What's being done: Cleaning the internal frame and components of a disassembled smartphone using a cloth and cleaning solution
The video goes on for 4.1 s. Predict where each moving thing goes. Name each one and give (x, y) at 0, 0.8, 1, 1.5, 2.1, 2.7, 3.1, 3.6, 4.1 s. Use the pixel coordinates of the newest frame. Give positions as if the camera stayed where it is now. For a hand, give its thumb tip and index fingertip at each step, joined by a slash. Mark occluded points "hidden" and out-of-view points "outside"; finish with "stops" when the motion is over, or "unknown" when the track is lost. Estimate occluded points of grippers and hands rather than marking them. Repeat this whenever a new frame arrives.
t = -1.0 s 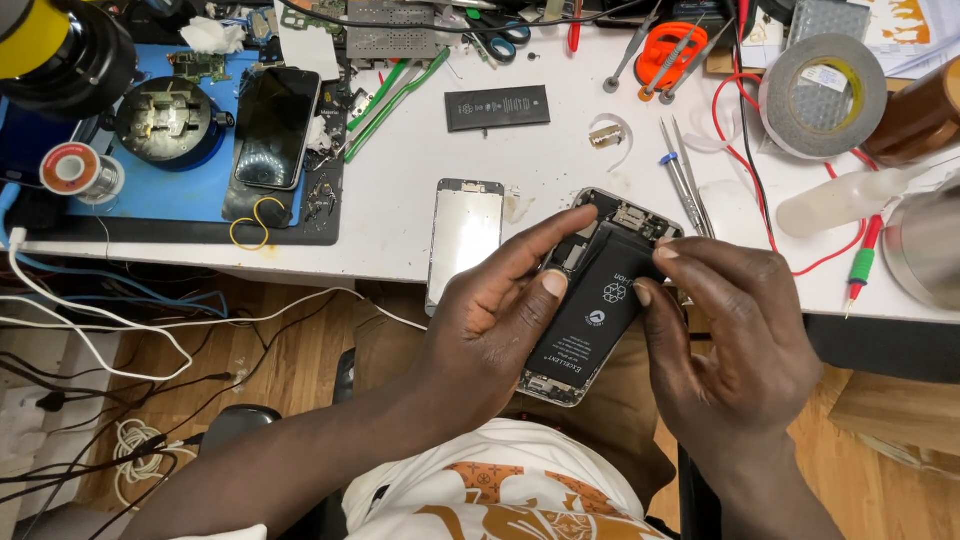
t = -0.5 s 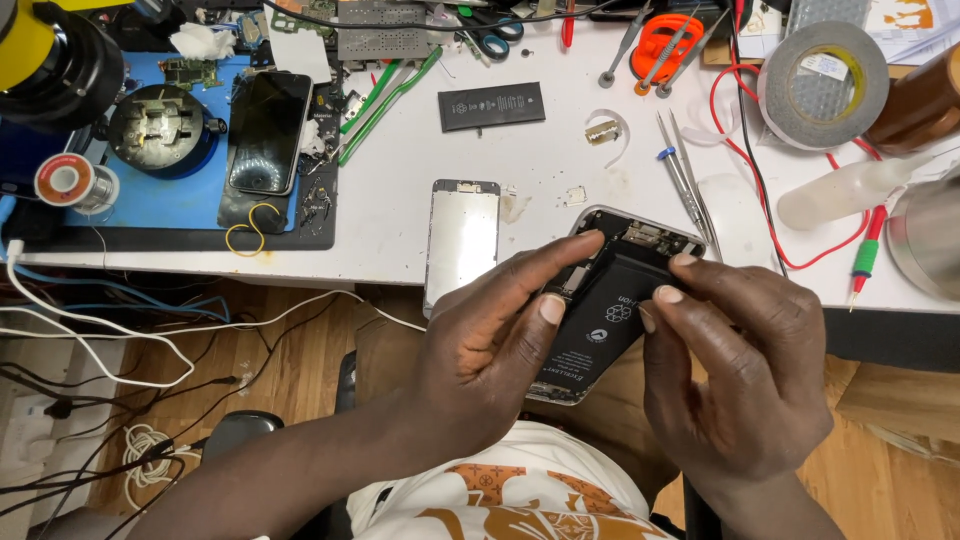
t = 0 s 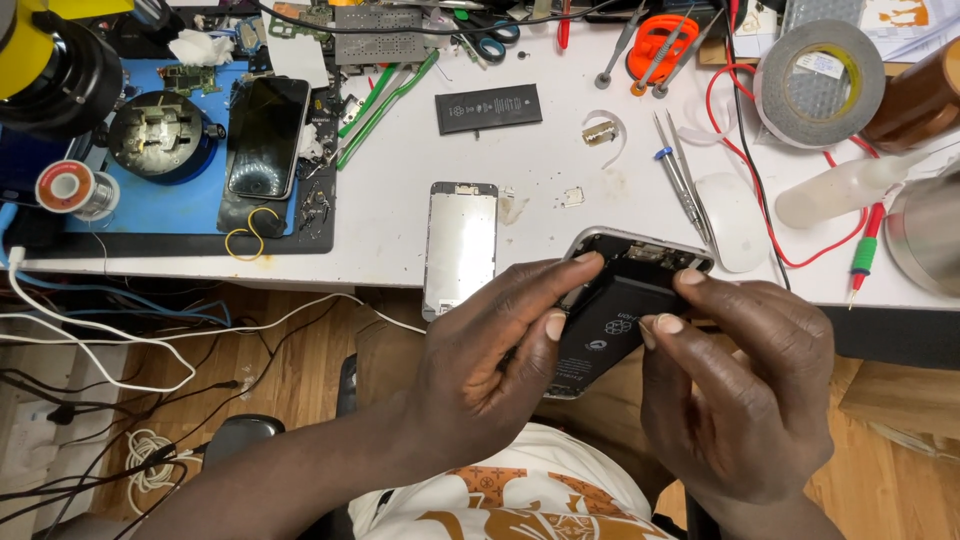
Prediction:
opened smartphone chassis: (615, 310) (617, 320) (596, 307) (577, 299) (565, 294) stops
black Li-ion battery with white logos: (612, 326) (613, 339) (601, 320) (586, 311) (575, 304) (577, 304) (579, 306) (584, 304) (576, 301)
left hand: (551, 320)/(583, 262) (550, 325)/(580, 282) (551, 310)/(573, 247) (563, 305)/(564, 227) (547, 299)/(545, 221) (543, 295)/(542, 224) (543, 304)/(547, 231) (537, 310)/(546, 230) (522, 288)/(530, 217)
right hand: (660, 326)/(668, 335) (652, 344)/(667, 360) (636, 313)/(653, 310) (596, 307)/(614, 288) (564, 324)/(582, 297) (572, 347)/(584, 311) (570, 352)/(577, 314) (573, 341)/(594, 303) (566, 346)/(619, 297)

